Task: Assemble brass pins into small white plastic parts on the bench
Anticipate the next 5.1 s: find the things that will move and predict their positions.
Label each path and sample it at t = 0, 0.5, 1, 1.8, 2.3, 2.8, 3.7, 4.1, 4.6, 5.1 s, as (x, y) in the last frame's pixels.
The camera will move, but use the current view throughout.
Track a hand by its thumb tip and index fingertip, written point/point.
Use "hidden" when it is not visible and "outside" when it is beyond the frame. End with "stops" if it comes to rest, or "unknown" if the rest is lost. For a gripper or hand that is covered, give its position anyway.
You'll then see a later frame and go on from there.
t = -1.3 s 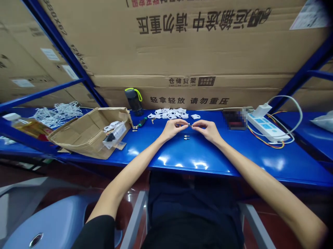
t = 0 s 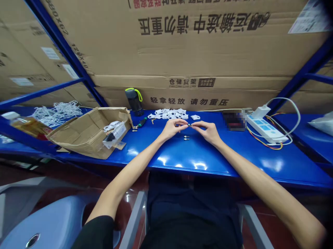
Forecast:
brass pin: (188, 124) (188, 125) (188, 125) (188, 127) (189, 128) (188, 129) (186, 134) stops
small white plastic cap: (190, 125) (190, 125) (190, 125) (190, 127) (190, 128) (189, 129) (187, 134) stops
left hand: (189, 126)/(188, 124) (190, 127)/(188, 124) (189, 127)/(188, 125) (189, 128)/(189, 127) (189, 129)/(189, 128) (188, 129)/(189, 129) (187, 135)/(186, 135) (187, 134)/(186, 135) (187, 135)/(186, 135) (178, 124)/(179, 124)
right hand: (193, 127)/(191, 126) (193, 127)/(191, 126) (193, 127)/(191, 126) (192, 128)/(191, 129) (191, 129)/(191, 130) (191, 130)/(190, 130) (190, 133)/(189, 135) (190, 134)/(189, 135) (190, 134)/(189, 135) (199, 127)/(196, 126)

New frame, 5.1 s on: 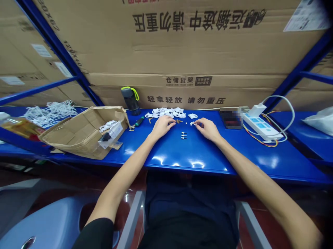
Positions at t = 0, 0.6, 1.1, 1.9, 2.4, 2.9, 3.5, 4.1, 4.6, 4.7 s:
left hand: (176, 123)/(176, 123) (173, 124)/(174, 124) (174, 124)/(174, 125) (180, 124)/(179, 124) (185, 126)/(185, 126) (187, 129)/(187, 128) (185, 125)/(185, 125) stops
right hand: (197, 125)/(194, 125) (196, 125)/(194, 123) (196, 125)/(195, 126) (195, 124)/(194, 125) (189, 127)/(190, 126) stops

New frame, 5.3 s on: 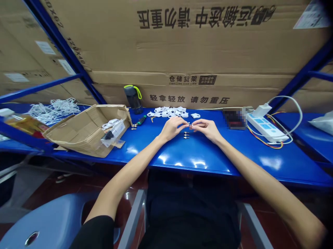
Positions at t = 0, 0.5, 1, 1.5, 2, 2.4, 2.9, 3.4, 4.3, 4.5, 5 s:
small white plastic cap: (190, 124) (191, 125) (190, 125) (191, 124) (191, 125) (191, 126) (190, 128) (190, 127) (186, 130) stops
right hand: (192, 128)/(192, 125) (193, 127)/(192, 125) (192, 127)/(192, 125) (192, 127)/(192, 125) (192, 126)/(192, 125) (192, 127)/(192, 127) (191, 128)/(190, 129) (191, 128)/(191, 129) (189, 130)/(188, 131) (189, 130)/(188, 131) (193, 130)/(190, 128)

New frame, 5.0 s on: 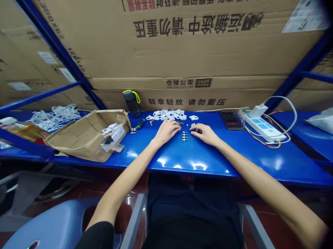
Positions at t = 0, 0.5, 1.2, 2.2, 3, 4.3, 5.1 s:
left hand: (181, 129)/(181, 129) (175, 147)/(176, 139) (179, 149)/(179, 139) (179, 149)/(178, 140) (179, 149)/(178, 139) (179, 149)/(178, 139) (178, 147)/(176, 138)
right hand: (191, 132)/(189, 130) (201, 150)/(200, 139) (194, 150)/(195, 139) unknown

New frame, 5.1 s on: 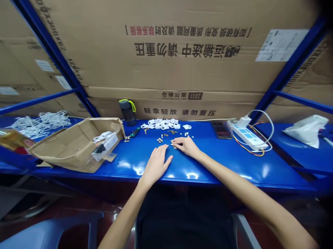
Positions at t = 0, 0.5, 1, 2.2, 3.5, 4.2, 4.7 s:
left hand: (172, 156)/(170, 147) (170, 152)/(168, 151) (159, 149)/(164, 151) (156, 146)/(154, 145) (175, 134)/(177, 133) (180, 134)/(180, 135) (176, 130)/(176, 131)

